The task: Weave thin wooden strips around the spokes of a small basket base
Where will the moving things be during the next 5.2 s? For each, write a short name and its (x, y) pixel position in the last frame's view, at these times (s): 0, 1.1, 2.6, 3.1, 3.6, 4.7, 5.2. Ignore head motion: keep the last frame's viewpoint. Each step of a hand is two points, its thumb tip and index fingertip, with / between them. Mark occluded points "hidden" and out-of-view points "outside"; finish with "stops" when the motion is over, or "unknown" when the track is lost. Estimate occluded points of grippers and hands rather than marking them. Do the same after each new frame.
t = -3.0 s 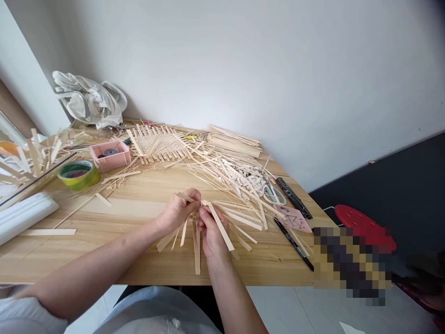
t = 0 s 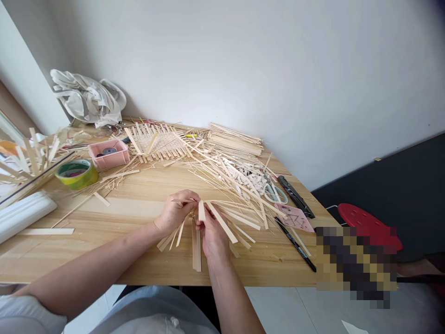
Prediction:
woven basket base with wooden spokes: (199, 212) (216, 230) (246, 232) (233, 221) (223, 191) (210, 195) (211, 193)
thin brown binding thread: hidden hidden (261, 199) (266, 188) (312, 151) (232, 202) (238, 197)
left hand: (198, 202)/(200, 203) (212, 211)/(211, 207) (245, 217)/(245, 213) (238, 214)/(241, 217) (219, 196)/(228, 200) (204, 225)/(212, 227) (211, 199)/(205, 201)
right hand: (201, 204)/(200, 208) (243, 225)/(241, 225) (287, 184)/(290, 185) (309, 166)/(307, 172) (364, 121)/(369, 124) (265, 177)/(259, 181) (270, 181)/(266, 185)

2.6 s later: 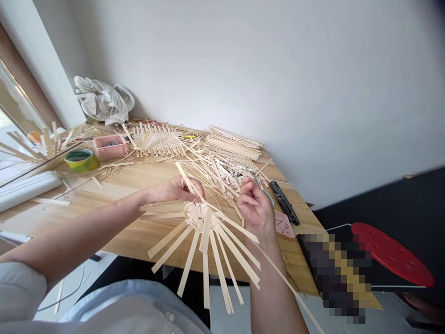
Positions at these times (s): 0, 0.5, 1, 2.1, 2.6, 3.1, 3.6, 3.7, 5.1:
woven basket base with wooden spokes: (200, 215) (190, 205) (180, 176) (175, 181) (183, 183) (181, 184) (180, 186) (179, 186) (184, 188)
thin brown binding thread: (226, 192) (231, 183) (244, 145) (180, 184) (194, 184) (183, 191) (182, 187) (182, 188) (192, 196)
left hand: (201, 202)/(203, 200) (194, 199)/(197, 202) (174, 179)/(185, 185) (163, 204)/(173, 208) (182, 188)/(178, 190) (181, 185)/(181, 190) (178, 187)/(176, 192) (178, 186)/(176, 191) (182, 196)/(180, 196)
right hand: (249, 180)/(253, 181) (264, 163)/(267, 170) (272, 120)/(278, 123) (192, 160)/(188, 163) (202, 166)/(199, 168) (183, 200)/(181, 197) (182, 190)/(185, 191) (187, 188)/(191, 190) (203, 197)/(201, 203)

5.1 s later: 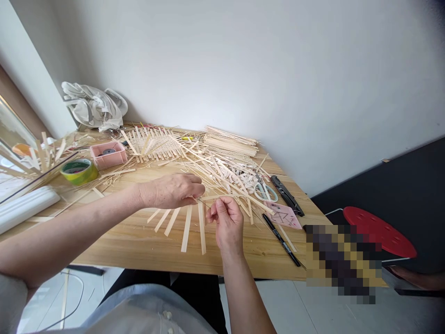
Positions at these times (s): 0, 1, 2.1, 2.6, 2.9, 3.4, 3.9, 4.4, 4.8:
woven basket base with wooden spokes: (197, 193) (194, 191) (189, 196) (187, 192) (185, 193) (184, 194) (184, 196) stops
thin brown binding thread: (206, 200) (205, 196) (222, 198) (208, 195) (186, 204) (183, 200) (192, 201) (192, 208) (192, 208)
left hand: (197, 201)/(194, 201) (199, 193)/(190, 197) (187, 204)/(196, 205) (184, 212)/(182, 200) (179, 201)/(176, 203) (183, 200)/(184, 204) (184, 199)/(180, 206) (187, 195)/(182, 200) (187, 197)/(182, 202)
right hand: (217, 199)/(216, 206) (214, 198)/(213, 204) (264, 180)/(263, 180) (231, 184)/(229, 182) (191, 210)/(187, 214) (185, 204)/(181, 205) (206, 200)/(211, 203) (203, 210)/(201, 213) (201, 214)/(199, 216)

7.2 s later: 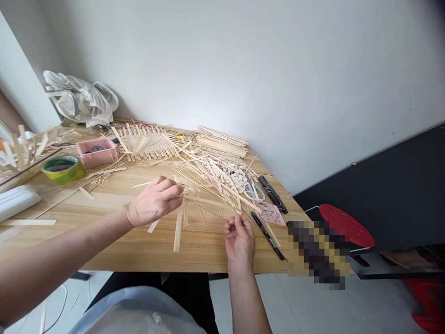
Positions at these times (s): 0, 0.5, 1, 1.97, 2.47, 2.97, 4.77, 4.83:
woven basket base with wooden spokes: (182, 188) (179, 186) (168, 186) stops
white and pale green scissors: (252, 188) (252, 188) (252, 188) (252, 188) (252, 188) (256, 184) (186, 229) (186, 228)
thin brown binding thread: (207, 210) (223, 203) (198, 225) (181, 231) (174, 212) (173, 212) (164, 211) (164, 211)
left hand: (180, 199)/(180, 200) (173, 207)/(187, 206) (176, 238)/(197, 230) (174, 213)/(177, 208) (176, 210)/(178, 210) (174, 210)/(177, 209) (162, 206)/(164, 215) (163, 207)/(163, 215)
right hand: (235, 215)/(236, 219) (257, 202)/(255, 202) (209, 218)/(204, 215) (186, 241)/(185, 249) (255, 192)/(255, 190) (259, 188)/(258, 179) (186, 235)/(179, 229) (186, 235)/(179, 230)

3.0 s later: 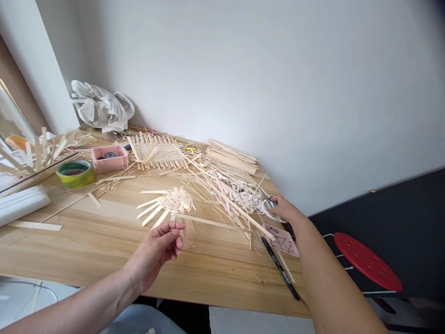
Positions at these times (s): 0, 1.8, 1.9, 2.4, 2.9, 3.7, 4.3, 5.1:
white and pale green scissors: (270, 207) (194, 254) (194, 253) (195, 249) (278, 227) (281, 224) stops
thin brown binding thread: (181, 231) (172, 229) (172, 229) (172, 232) (200, 255) (215, 226) (234, 250) (296, 247)
left hand: (182, 230)/(185, 228) (171, 224)/(171, 233) (171, 225)/(170, 234) (172, 226)/(169, 237) (200, 258)/(192, 275) (211, 214)/(210, 219) (208, 230)/(208, 237) (170, 202)/(178, 194)
right hand: (270, 211)/(269, 200) (192, 258)/(184, 249) (192, 258)/(184, 250) (196, 250)/(185, 253) (271, 221)/(273, 216) (222, 246)/(212, 218) (256, 248)/(257, 249) (292, 235)/(284, 234)

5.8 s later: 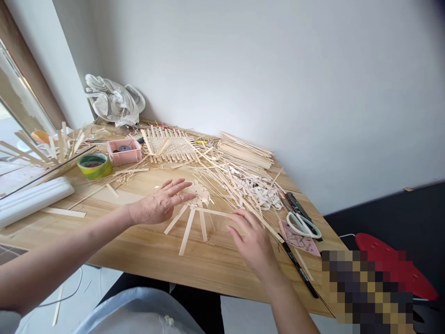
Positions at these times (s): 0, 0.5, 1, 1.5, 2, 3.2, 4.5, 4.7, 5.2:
woven basket base with wooden spokes: (197, 195) (198, 194) (200, 198) (186, 226) (191, 228) (190, 226) (190, 229) (193, 219) (194, 209)
left hand: (169, 204)/(196, 197) (177, 216)/(196, 198) (202, 177)/(206, 182) (186, 204)/(189, 208) (190, 206)/(187, 214) (168, 218)/(164, 219) (194, 204)/(192, 201) (192, 195)/(188, 193) (189, 185)/(183, 185)
right hand: (231, 224)/(224, 217) (218, 208)/(208, 201) (230, 190)/(223, 194) (215, 223)/(206, 219) (234, 200)/(218, 195) (218, 201)/(215, 200) (227, 214)/(223, 207) (220, 227)/(221, 206) (210, 214)/(202, 202)

